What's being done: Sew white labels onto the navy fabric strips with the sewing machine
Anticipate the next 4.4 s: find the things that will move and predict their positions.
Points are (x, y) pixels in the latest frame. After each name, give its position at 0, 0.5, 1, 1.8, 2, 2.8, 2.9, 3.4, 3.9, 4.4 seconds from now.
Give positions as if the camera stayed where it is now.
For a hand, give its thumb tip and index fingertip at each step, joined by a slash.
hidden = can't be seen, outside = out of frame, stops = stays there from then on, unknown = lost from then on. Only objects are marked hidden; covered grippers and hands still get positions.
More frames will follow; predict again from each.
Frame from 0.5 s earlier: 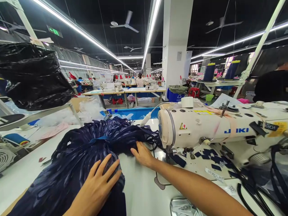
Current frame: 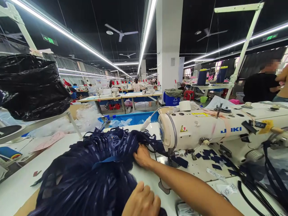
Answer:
tied bundle of navy fabric strips: (97, 175) (94, 167) (92, 178) (91, 182) stops
navy fabric strip: hidden hidden outside (193, 203) (188, 191) (185, 187) (184, 188) (187, 188) (182, 176) (180, 169)
white printed label: hidden hidden hidden (190, 188) (189, 187) (190, 206) (189, 198) (191, 195) hidden hidden
right hand: (134, 151)/(133, 149) (133, 150)/(135, 147) (198, 198)/(186, 188) (199, 183)/(193, 185) (199, 183)/(196, 185) (199, 193)/(196, 191) (194, 188)/(191, 186) (196, 180)/(192, 179) (196, 173)/(192, 169) (200, 137)/(193, 133)

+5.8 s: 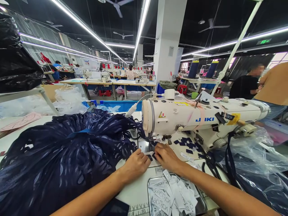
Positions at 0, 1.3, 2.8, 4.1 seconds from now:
navy fabric strip: (150, 158) (149, 159) (152, 147) (151, 147)
small navy fabric tab: (154, 156) (151, 158) (154, 147) (152, 147)
left hand: (147, 159)/(145, 163) (146, 163)/(144, 166) (152, 154)/(153, 157) (144, 158)/(151, 151)
right hand: (157, 154)/(157, 158) (159, 160)/(154, 162) (161, 149)/(152, 146) (158, 151)/(151, 151)

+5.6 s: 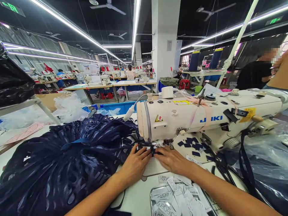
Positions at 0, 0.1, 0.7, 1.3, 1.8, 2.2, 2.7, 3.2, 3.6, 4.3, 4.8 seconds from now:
navy fabric strip: (152, 151) (152, 150) (151, 150) (144, 143) (144, 143) (143, 141) (144, 141) (143, 137) (142, 140) hidden hidden
navy fabric strip: hidden hidden hidden hidden hidden hidden hidden hidden hidden (113, 184) (134, 209)
left hand: (146, 163)/(153, 156) (146, 163)/(153, 156) (143, 157)/(151, 151) (145, 151)/(146, 148) (145, 151)/(147, 148) (145, 151)/(147, 146) (146, 151)/(148, 146) (147, 148)/(148, 145) (146, 152)/(147, 148) (99, 179)/(111, 174) (128, 196)/(141, 194)
right hand: (160, 158)/(155, 157) (160, 158)/(155, 157) (159, 158)/(154, 151) (163, 162)/(161, 156) (169, 158)/(165, 163) (170, 158)/(164, 161) (169, 162)/(163, 164) (166, 162)/(160, 164) (169, 155)/(163, 157) unknown

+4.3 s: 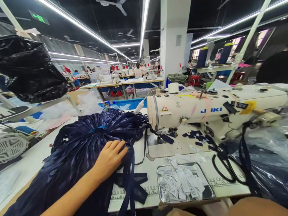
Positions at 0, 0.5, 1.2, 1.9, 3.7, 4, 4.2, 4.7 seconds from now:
navy fabric strip: (128, 157) (145, 168) (109, 153) (158, 148) (152, 139) (159, 143) stops
left hand: (118, 153)/(126, 151) (141, 160)/(150, 160) (125, 141)/(129, 150) (164, 148)/(160, 150) (154, 141)/(154, 143) (158, 143)/(157, 149) (158, 146)/(157, 151) (157, 148)/(156, 152)

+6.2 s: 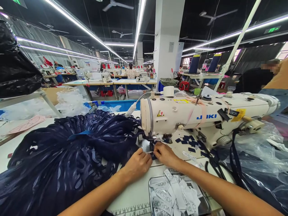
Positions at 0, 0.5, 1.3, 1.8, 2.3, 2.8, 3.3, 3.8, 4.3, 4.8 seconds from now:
navy fabric strip: (152, 156) (152, 158) (153, 148) (153, 148) (153, 146) (153, 145) (150, 145) (150, 146) (150, 146) (143, 138)
small navy fabric tab: (154, 155) (154, 158) (155, 150) (155, 150) hidden hidden hidden hidden hidden hidden
left hand: (150, 159)/(149, 161) (149, 160)/(148, 162) (153, 158)/(154, 161) (153, 158)/(154, 159) (154, 155)/(155, 155) (153, 154)/(154, 154) (146, 155)/(152, 150) (145, 162)/(151, 149) (145, 153)/(150, 145) (144, 146)/(147, 143)
right hand: (155, 151)/(155, 156) (155, 156)/(153, 159) (165, 152)/(154, 147) (164, 152)/(154, 147) (165, 151)/(154, 145) (160, 148)/(155, 146) (157, 157)/(152, 149) (154, 159)/(152, 149) (157, 154)/(154, 145) (162, 157)/(161, 151)

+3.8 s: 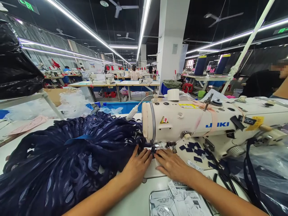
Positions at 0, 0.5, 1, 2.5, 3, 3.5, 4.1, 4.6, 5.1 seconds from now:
navy fabric strip: (152, 152) (152, 153) (145, 144) hidden (134, 133) (134, 147) (136, 148) hidden hidden
navy fabric scrap: hidden hidden (161, 153) (171, 148) (193, 145) hidden hidden hidden hidden
left hand: (146, 171)/(152, 157) (146, 160)/(151, 152) (146, 153)/(148, 150) unknown
right hand: (156, 168)/(154, 157) (159, 162)/(156, 152) (165, 166)/(163, 159) (170, 148)/(168, 151) (198, 150)/(197, 153) (189, 190)/(184, 191) (201, 208)/(197, 215) (202, 203)/(196, 207) (207, 210)/outside

